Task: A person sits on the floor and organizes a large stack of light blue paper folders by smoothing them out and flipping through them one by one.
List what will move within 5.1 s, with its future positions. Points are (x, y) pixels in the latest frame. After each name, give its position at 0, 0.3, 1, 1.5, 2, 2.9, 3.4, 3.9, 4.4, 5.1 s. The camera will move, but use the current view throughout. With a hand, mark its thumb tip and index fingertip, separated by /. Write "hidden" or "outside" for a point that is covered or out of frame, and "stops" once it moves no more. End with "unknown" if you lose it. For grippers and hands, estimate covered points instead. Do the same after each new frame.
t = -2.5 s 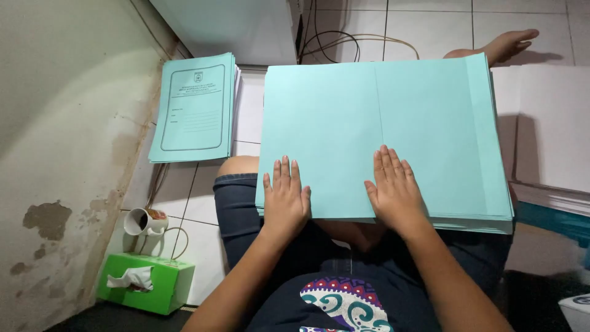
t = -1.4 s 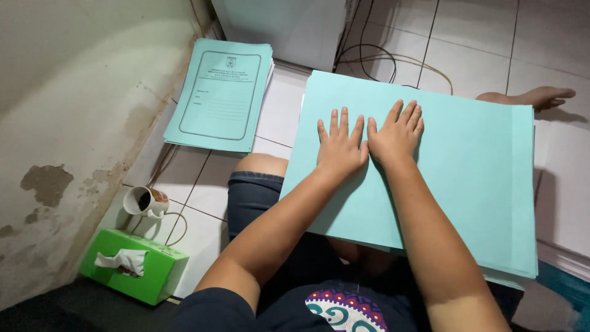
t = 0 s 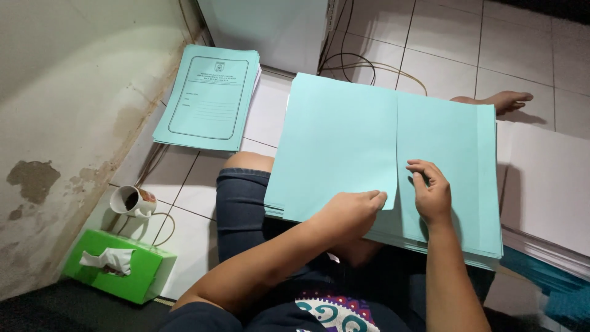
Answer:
light blue paper folder: (343, 143) (375, 146) (339, 149) (227, 93) (209, 98) stops
light blue paper folder: (438, 157) (438, 157) (438, 157) (438, 157) (438, 157) (438, 157) (438, 157) (390, 157) (352, 140) (329, 152)
left hand: (369, 215)/(381, 200) (320, 172)/(324, 150) (315, 185)/(306, 198) (220, 137)/(207, 148) (207, 136)/(198, 146) (333, 177)/(323, 155) (321, 180)/(296, 149) (300, 167)/(292, 137) (257, 152)/(259, 148) (416, 173)/(419, 156)
right hand: (416, 174)/(406, 170) (408, 174)/(413, 165) (364, 179)/(368, 167) (354, 184)/(347, 180) (354, 185)/(348, 181) (393, 188)/(392, 176) (461, 203)/(502, 199) (456, 205)/(492, 198) (438, 208)/(471, 192) (411, 200)/(406, 194)

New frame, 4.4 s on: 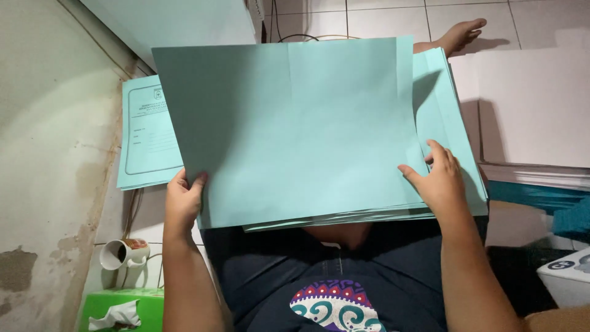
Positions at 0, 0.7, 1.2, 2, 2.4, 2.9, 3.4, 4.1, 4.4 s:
light blue paper folder: (297, 129) (282, 146) stops
left hand: (206, 172)/(207, 167) (370, 142)/(369, 124) (359, 136)/(356, 109) (353, 128)/(354, 106) (351, 127)/(350, 107) (350, 125)/(350, 105) (356, 132)/(347, 105) (351, 126)/(345, 105) (355, 125)/(344, 105)
right hand: (401, 170)/(430, 144) (371, 171)/(367, 166) (363, 170)/(364, 143) (358, 139)/(361, 115) (360, 131)/(362, 108) (356, 114)/(358, 93) (367, 168)/(367, 143) (360, 123)/(364, 102) (377, 185)/(388, 166)

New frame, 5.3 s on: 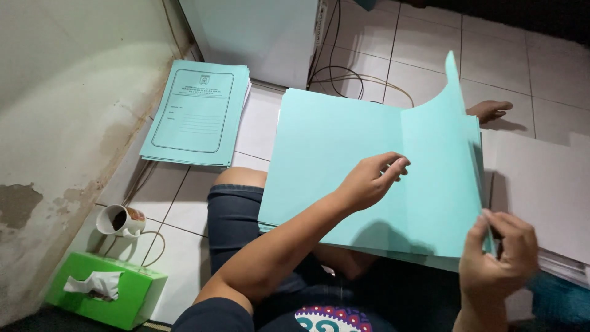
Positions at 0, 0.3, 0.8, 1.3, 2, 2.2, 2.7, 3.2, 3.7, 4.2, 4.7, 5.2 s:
light blue paper folder: (392, 175) (370, 163) (343, 176) stops
left hand: (404, 161)/(409, 170) (360, 159)/(364, 161) (305, 169)/(304, 148) (373, 178)/(360, 152) (370, 168)/(362, 143) (365, 162)/(358, 140) (333, 192)/(323, 165) (353, 127)/(324, 105) (331, 161)/(315, 139) (314, 197)/(301, 173) (317, 196)/(302, 173) (347, 123)/(322, 104)
right hand: (483, 215)/(488, 218) (365, 258)/(370, 225) (375, 213)/(390, 190) (374, 213)/(391, 188) (378, 127)/(393, 112) (373, 149)/(390, 133) (364, 172)/(382, 154) (362, 170)/(382, 152) (362, 172)/(382, 152) (303, 163)/(304, 139) (353, 128)/(374, 114) (377, 179)/(393, 160)

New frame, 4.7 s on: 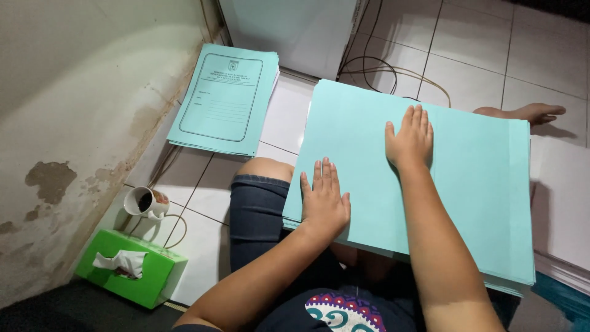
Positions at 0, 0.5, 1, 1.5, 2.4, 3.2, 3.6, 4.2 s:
light blue paper folder: (376, 171) (376, 171) (376, 171) (376, 171) (376, 171) (381, 167) (416, 137) (276, 94)
left hand: (347, 193)/(332, 167) (383, 118)/(357, 97) (380, 149)/(360, 122) (382, 148)/(360, 120) (385, 202)/(379, 171) (350, 215)/(371, 198) (334, 182)/(345, 192) (260, 164)/(258, 173)
right hand: (388, 124)/(411, 111) (411, 180)/(429, 161) (411, 131)/(430, 115) (411, 186)/(430, 165) (422, 198)/(438, 189) (442, 201)/(448, 177) (388, 201)/(396, 197) (370, 173)/(369, 169)

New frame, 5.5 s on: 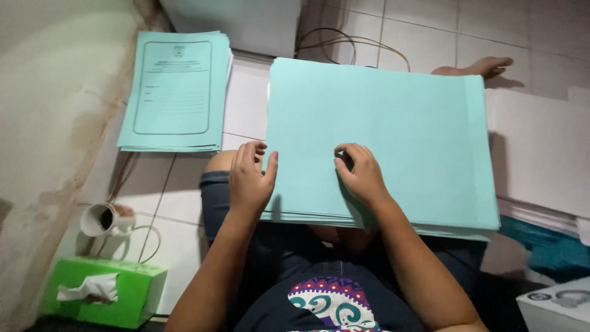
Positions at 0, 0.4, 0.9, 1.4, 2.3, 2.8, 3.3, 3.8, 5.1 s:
light blue paper folder: (373, 143) (373, 143) (374, 137) (329, 146) (311, 143) (306, 141) stops
left hand: (275, 153)/(265, 149) (297, 175)/(264, 149) (268, 156)/(262, 147) (224, 155)/(196, 134) (394, 145)/(392, 119) (390, 144)/(389, 117) (389, 142)/(388, 117) (391, 143)/(389, 118) (386, 137)/(386, 116)
right hand: (337, 160)/(336, 151) (467, 175)/(491, 168) (466, 178)/(495, 171) (420, 183)/(431, 157) (390, 170)/(398, 146) (393, 136)/(395, 113) (392, 116)/(393, 94) (392, 174)/(396, 147) (396, 188)/(410, 172)

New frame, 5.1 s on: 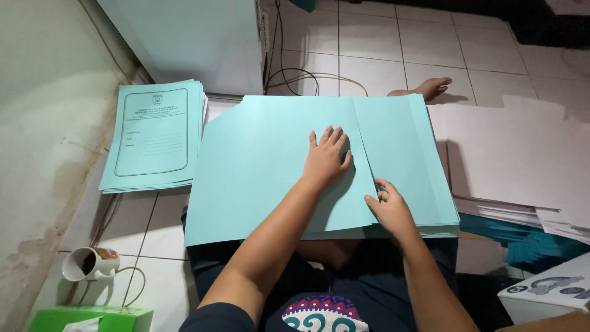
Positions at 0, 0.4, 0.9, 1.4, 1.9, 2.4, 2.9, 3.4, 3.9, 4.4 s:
light blue paper folder: (278, 166) (338, 153) (340, 158) (318, 162) stops
left hand: (350, 154)/(347, 135) (352, 161)/(361, 157) (341, 151)/(339, 158) (287, 175)/(268, 153) (347, 147)/(348, 128) (344, 147)/(339, 125) (326, 155)/(315, 135) (300, 139)/(278, 120) (300, 151)/(282, 130) (307, 210)/(289, 181)
right hand: (366, 199)/(377, 183) (435, 186)/(444, 181) (340, 219)/(337, 198) (347, 194)/(354, 170) (352, 194)/(359, 168) (339, 117)/(342, 99) (349, 181)/(359, 159) (350, 179)/(360, 158) (349, 182)/(359, 159) (298, 181)/(301, 154)

